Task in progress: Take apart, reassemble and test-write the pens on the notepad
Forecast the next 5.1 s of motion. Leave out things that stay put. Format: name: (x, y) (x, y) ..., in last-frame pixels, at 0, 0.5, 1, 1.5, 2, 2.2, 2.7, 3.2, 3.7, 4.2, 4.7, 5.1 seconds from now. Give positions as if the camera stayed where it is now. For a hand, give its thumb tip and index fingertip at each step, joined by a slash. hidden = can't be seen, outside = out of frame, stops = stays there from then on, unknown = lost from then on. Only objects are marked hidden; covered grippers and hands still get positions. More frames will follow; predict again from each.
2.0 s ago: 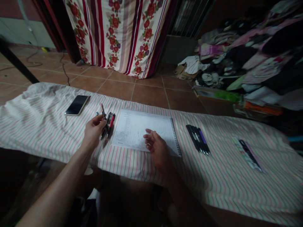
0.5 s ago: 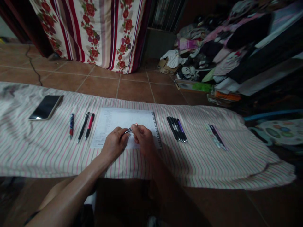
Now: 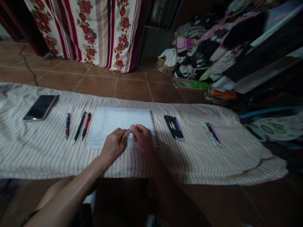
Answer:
right hand: (131, 125)/(133, 133) (131, 126)/(132, 132) (131, 126)/(129, 129) (134, 127)/(131, 127) (133, 126)/(134, 132) (133, 129)/(131, 129) (133, 126)/(133, 131) (133, 127)/(134, 122) (133, 130)/(131, 130) (132, 128)/(133, 130) (132, 128)/(133, 126) (134, 130)/(132, 128)

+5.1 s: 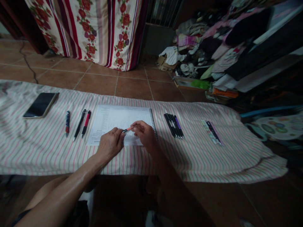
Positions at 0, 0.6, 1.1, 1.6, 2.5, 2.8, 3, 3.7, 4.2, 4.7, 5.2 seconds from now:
black pen barrel: (125, 131) (123, 131) (123, 131) (123, 130) (125, 130) (126, 130) (126, 130) (126, 122) (118, 127) (115, 127) (112, 126)
peach pen top: (130, 128) (131, 127) (135, 124) (141, 124) (151, 124) hidden hidden hidden (147, 126) (147, 126) hidden
left hand: (123, 134)/(123, 136) (123, 133)/(122, 135) (123, 133)/(122, 135) (123, 133)/(122, 135) (126, 133)/(123, 134) (126, 133)/(124, 132) (126, 133)/(125, 131) (130, 137)/(131, 136) (122, 128)/(124, 127) (118, 128)/(120, 127) (115, 126)/(116, 127)
right hand: (134, 128)/(132, 126) (135, 124)/(134, 123) (139, 121)/(136, 119) (144, 120)/(144, 119) (149, 125)/(147, 123) (144, 124)/(141, 122) (132, 129)/(132, 125) (137, 123)/(138, 124) (131, 127)/(130, 127) (130, 128)/(129, 128) (134, 126)/(133, 126)

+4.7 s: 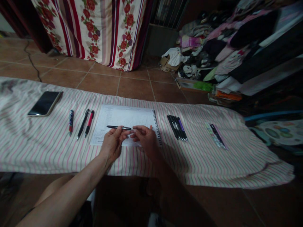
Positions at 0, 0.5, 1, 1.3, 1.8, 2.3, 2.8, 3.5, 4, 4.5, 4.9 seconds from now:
black pen barrel: (118, 127) (115, 127) (113, 126) (111, 124) (108, 123) (112, 123) (112, 125) (111, 124) (111, 123) (113, 123) (114, 122)
pen ink refill: (132, 129) (129, 127) (130, 127) (131, 125) (139, 122) stops
left hand: (121, 128)/(123, 128) (118, 127)/(120, 127) (116, 126)/(117, 127) (113, 125)/(114, 125) (109, 124)/(111, 124) (108, 123)/(111, 124) (109, 124)/(110, 125) (109, 123)/(110, 124) (109, 123)/(109, 123) (111, 123)/(111, 123) (111, 123)/(113, 123)
right hand: (133, 129)/(132, 128) (137, 127)/(136, 127) (140, 126)/(138, 126) (144, 124)/(143, 125) (151, 122)/(150, 123) (154, 121)/(151, 124) (153, 121)/(151, 124) (153, 121)/(152, 123) (154, 120)/(152, 122) (156, 122)/(153, 123) (155, 123)/(153, 124)

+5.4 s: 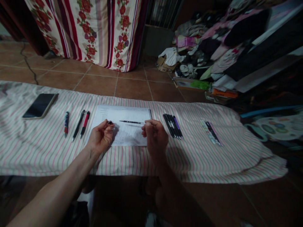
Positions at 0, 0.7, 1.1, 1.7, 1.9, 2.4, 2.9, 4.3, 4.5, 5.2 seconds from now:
pen ink refill: (132, 122) (130, 124) (128, 124) (126, 125) (126, 125) stops
right hand: (148, 123)/(146, 124) (147, 125)/(145, 125) (145, 127)/(143, 126) (143, 127)/(140, 127) (142, 127)/(140, 126) (142, 128)/(141, 127) (140, 128)/(139, 127) (139, 128)/(137, 127) stops

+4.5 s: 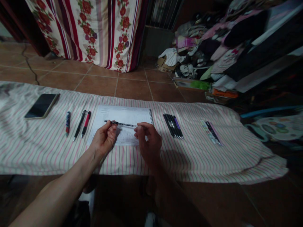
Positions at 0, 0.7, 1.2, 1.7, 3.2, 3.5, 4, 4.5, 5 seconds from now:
left hand: (110, 123)/(111, 122) (110, 123)/(112, 123) (110, 123)/(111, 122) (111, 123)/(111, 122) (115, 125)/(118, 124) (117, 126)/(120, 125) (114, 125)/(114, 124) (113, 125)/(115, 124) (116, 126)/(117, 125)
right hand: (139, 128)/(137, 126) (139, 128)/(137, 126) (138, 129)/(135, 127) (137, 129)/(134, 127) (129, 129)/(129, 128) (128, 129)/(128, 129) (133, 127)/(131, 125) (150, 127)/(151, 126) (145, 127)/(147, 123)

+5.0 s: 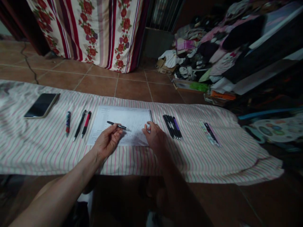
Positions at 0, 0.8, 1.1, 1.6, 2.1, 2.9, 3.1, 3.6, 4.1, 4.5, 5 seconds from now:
peach pen top: (146, 127) (147, 124) (144, 127) (144, 128) (140, 125) (138, 127) (137, 126) (134, 126) (136, 126) (142, 127) (139, 130)
right hand: (145, 128)/(147, 124) (144, 126)/(144, 123) (142, 128)/(140, 126) (144, 129)/(144, 126) (139, 125)/(138, 126) (138, 124)/(140, 123) (138, 125)/(140, 125) (137, 126)/(139, 125) (136, 126)/(138, 124) (138, 127)/(138, 122) (138, 127)/(140, 123)

